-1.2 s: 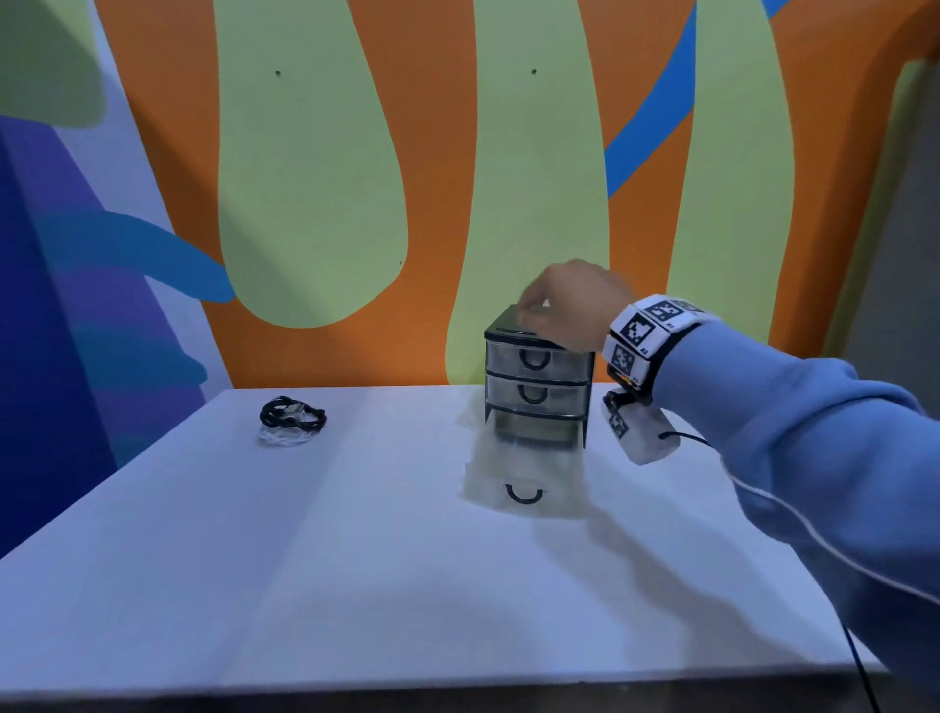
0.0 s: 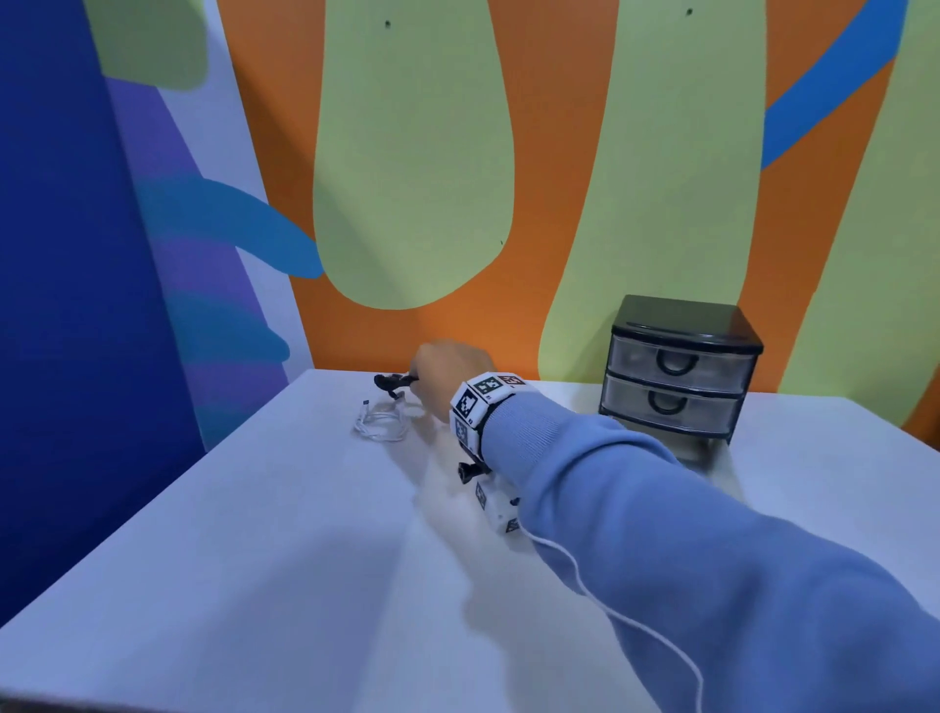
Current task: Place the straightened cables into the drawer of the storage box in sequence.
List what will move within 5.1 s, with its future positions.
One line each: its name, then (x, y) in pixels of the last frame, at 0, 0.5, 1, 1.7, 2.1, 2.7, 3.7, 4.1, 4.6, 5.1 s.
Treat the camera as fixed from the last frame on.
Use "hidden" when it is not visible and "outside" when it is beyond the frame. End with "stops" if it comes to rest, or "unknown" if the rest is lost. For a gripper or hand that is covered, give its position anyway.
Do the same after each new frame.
white coiled cable: (382, 422) (382, 422) (382, 422) (382, 422) hidden hidden (653, 478) hidden hidden hidden
translucent plastic drawer with black handle: (699, 460) (699, 460) (699, 460) (699, 460) (699, 460) (699, 460) (699, 460) (716, 499) (689, 463) (679, 448)

